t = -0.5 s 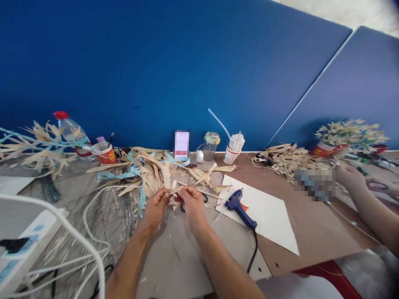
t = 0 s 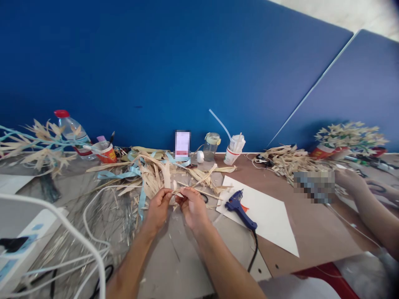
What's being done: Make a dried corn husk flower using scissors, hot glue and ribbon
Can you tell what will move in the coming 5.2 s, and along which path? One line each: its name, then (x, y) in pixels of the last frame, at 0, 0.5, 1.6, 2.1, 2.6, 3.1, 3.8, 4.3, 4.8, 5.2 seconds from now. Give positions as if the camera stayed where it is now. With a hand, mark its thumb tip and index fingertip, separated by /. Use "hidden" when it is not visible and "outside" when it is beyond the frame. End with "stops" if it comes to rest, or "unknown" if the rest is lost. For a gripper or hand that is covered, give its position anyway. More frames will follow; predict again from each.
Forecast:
right hand: (180, 189)/(184, 192) (183, 187)/(186, 191) (183, 187)/(186, 190) (183, 187)/(185, 191) (183, 186)/(184, 191) (190, 180)/(186, 185) (176, 194)/(177, 192) (176, 195)/(177, 191) (177, 195)/(180, 196) (176, 197)/(174, 191)

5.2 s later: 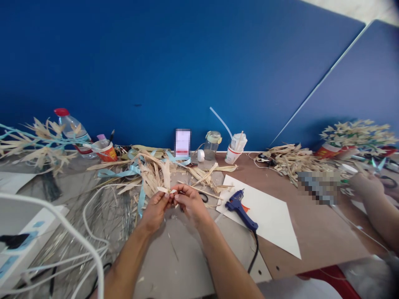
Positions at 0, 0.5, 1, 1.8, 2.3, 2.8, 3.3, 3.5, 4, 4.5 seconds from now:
corn husk flower: (169, 192) (171, 191) (172, 191) (150, 179) (148, 179) (152, 182) (158, 183) (160, 183) (149, 178) (159, 180)
left hand: (172, 193)/(172, 198) (171, 194)/(174, 202) (172, 193)/(175, 200) (156, 184)/(157, 185) (154, 184)/(154, 184) (158, 187)/(159, 187) (163, 189)/(165, 189) (166, 190)/(167, 189) (151, 184)/(150, 183) (163, 188)/(163, 187)
right hand: (174, 196)/(173, 191) (174, 195)/(173, 193) (174, 193)/(175, 193) (178, 193)/(176, 188) (184, 186)/(182, 189) (176, 194)/(172, 195) (181, 183)/(175, 187) (171, 197)/(171, 200) (178, 193)/(181, 201) (171, 197)/(171, 201)

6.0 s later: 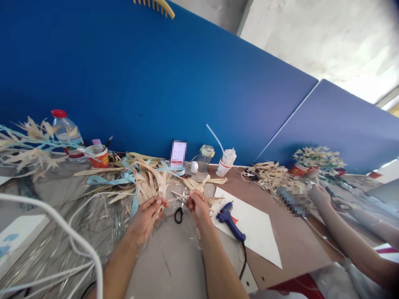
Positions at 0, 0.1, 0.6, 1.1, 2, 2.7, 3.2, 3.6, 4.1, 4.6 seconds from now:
corn husk flower: (160, 194) (159, 193) (162, 195) (164, 193) (163, 194) (168, 199) (169, 203) (169, 203) (171, 202) (167, 200)
left hand: (165, 200)/(164, 202) (164, 200)/(163, 202) (167, 201)/(166, 205) (167, 200)/(167, 203) (166, 200)/(165, 201) (174, 205)/(171, 203) (175, 205)/(173, 205) (174, 205)/(170, 211) (178, 206)/(172, 216) (173, 201)/(172, 204)
right hand: (190, 192)/(191, 198) (192, 192)/(191, 195) (182, 199)/(172, 201) (193, 191)/(186, 186) (176, 202)/(169, 201) (181, 194)/(179, 197) (180, 196)/(177, 200) (178, 196)/(176, 202) (180, 195)/(180, 203) (184, 193)/(182, 201)

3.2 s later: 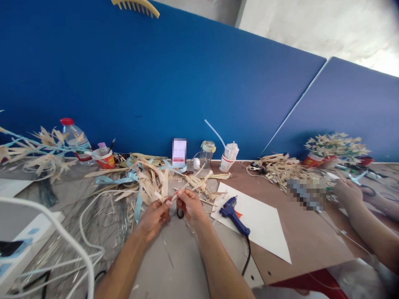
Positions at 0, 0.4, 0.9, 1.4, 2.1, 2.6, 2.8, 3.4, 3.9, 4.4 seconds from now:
corn husk flower: (168, 199) (169, 199) (171, 198) (166, 196) (170, 196) (166, 194) (159, 191) (154, 188) stops
left hand: (173, 200)/(173, 201) (173, 201)/(170, 206) (177, 202)/(172, 211) (172, 197)/(172, 200) (175, 199)/(172, 207) (172, 197)/(169, 203) (168, 195)/(164, 199) (165, 193)/(162, 200) (164, 193)/(164, 198) (165, 194)/(165, 198)
right hand: (178, 191)/(176, 196) (177, 192)/(176, 197) (179, 191)/(180, 199) (184, 189)/(182, 197) (176, 193)/(177, 199) (171, 199)/(175, 209) (175, 199)/(176, 202) (198, 202)/(196, 198) (194, 204)/(190, 201) (194, 204)/(190, 200)

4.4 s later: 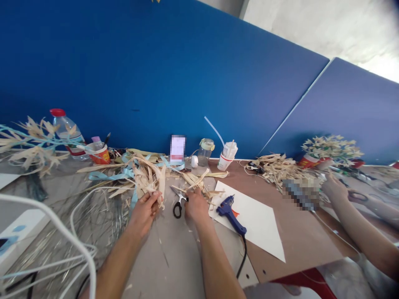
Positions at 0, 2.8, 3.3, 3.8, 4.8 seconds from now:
black-handled scissors: (181, 199) (173, 195) (172, 195) (165, 198) (155, 206)
corn husk flower: (152, 185) (154, 188) hidden hidden (139, 189)
right hand: (191, 202)/(186, 198) (163, 198)/(170, 189) (162, 202)/(169, 192) (160, 207)/(163, 197) (156, 218)/(156, 209)

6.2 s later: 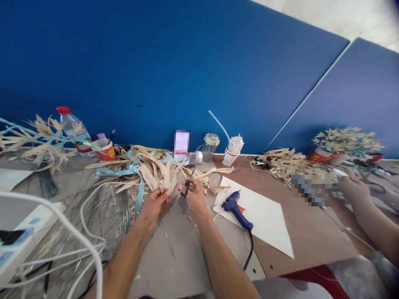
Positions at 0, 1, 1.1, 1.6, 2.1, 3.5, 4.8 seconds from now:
corn husk flower: (166, 184) (169, 186) (169, 186) (167, 186) (169, 186) (155, 181) (171, 189)
left hand: (173, 191)/(169, 194) (173, 193)/(171, 199) (173, 193)/(171, 198) (173, 192)/(171, 196) (171, 193)/(169, 200) (164, 186)/(163, 189) (171, 194)/(174, 189)

